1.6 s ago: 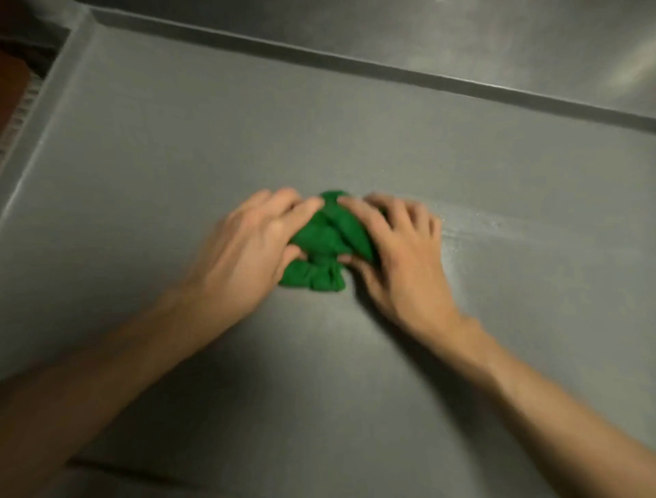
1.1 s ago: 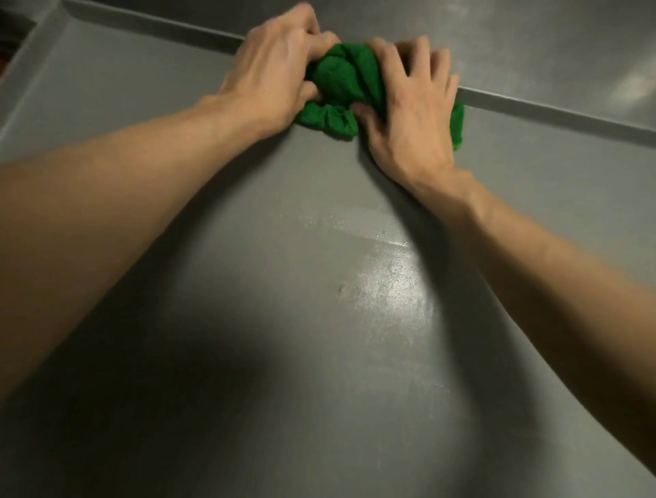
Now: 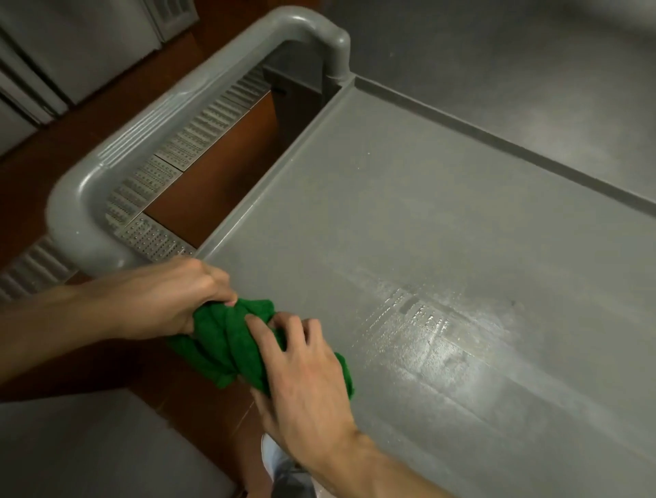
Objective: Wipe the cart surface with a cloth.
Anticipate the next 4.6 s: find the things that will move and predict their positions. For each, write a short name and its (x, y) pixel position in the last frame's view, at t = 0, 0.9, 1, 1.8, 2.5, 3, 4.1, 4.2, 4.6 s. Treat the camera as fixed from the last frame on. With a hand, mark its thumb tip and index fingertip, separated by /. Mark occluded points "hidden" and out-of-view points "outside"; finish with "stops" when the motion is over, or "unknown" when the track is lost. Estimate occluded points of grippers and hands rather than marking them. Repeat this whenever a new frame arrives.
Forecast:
green cloth: (246, 342) (409, 129) (401, 110) (413, 195) (430, 317) outside (487, 294) (496, 318) outside
left hand: (201, 326)/(229, 317) (376, 112)/(384, 103) (371, 89)/(372, 84) unknown
right hand: (249, 391)/(252, 318) (417, 135)/(428, 103) (409, 118)/(421, 86) unknown

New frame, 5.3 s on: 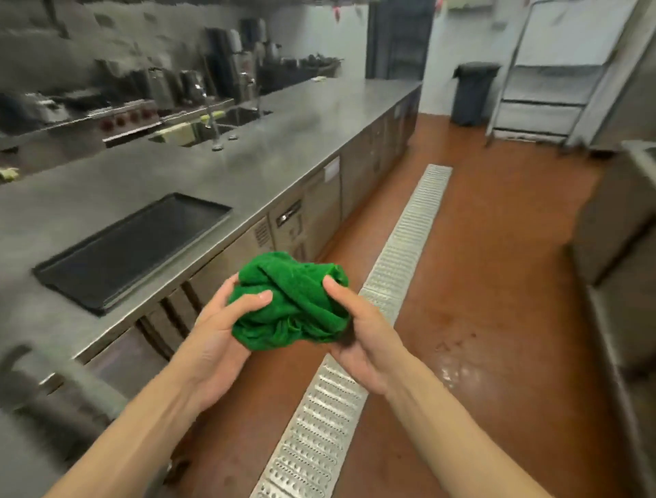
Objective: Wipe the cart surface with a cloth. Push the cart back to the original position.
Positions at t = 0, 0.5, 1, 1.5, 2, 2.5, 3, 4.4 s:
green cloth: (290, 301) (588, 234) outside outside outside outside hidden hidden
left hand: (270, 298)/(275, 269) (592, 211)/(597, 209) outside outside outside outside outside (65, 380)/(61, 370)
right hand: (318, 285)/(302, 279) (622, 226)/(602, 225) outside outside outside outside outside (30, 321)/(24, 325)

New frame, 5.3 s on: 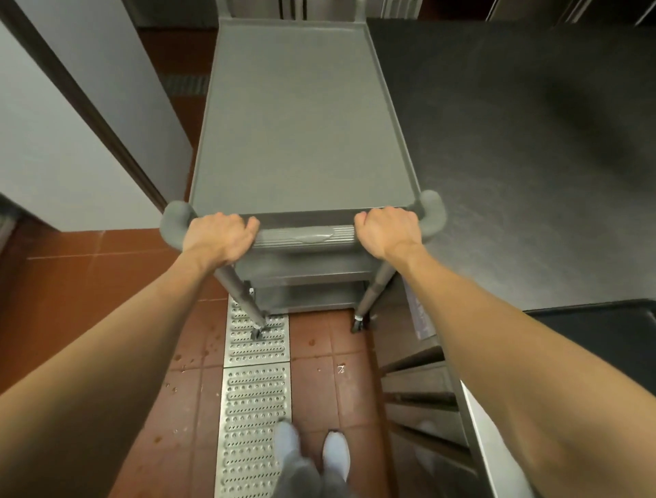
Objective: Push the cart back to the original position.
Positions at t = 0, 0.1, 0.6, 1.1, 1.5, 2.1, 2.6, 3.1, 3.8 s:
gray utility cart: (300, 118) (299, 118) (283, 142) (210, 200) (129, 253) outside outside outside outside
left hand: (252, 217)/(237, 234) (249, 219)/(236, 237) (182, 284)/(175, 296) outside outside outside unknown
right hand: (367, 212)/(373, 230) (367, 214)/(374, 234) (322, 282)/(334, 305) outside outside outside unknown

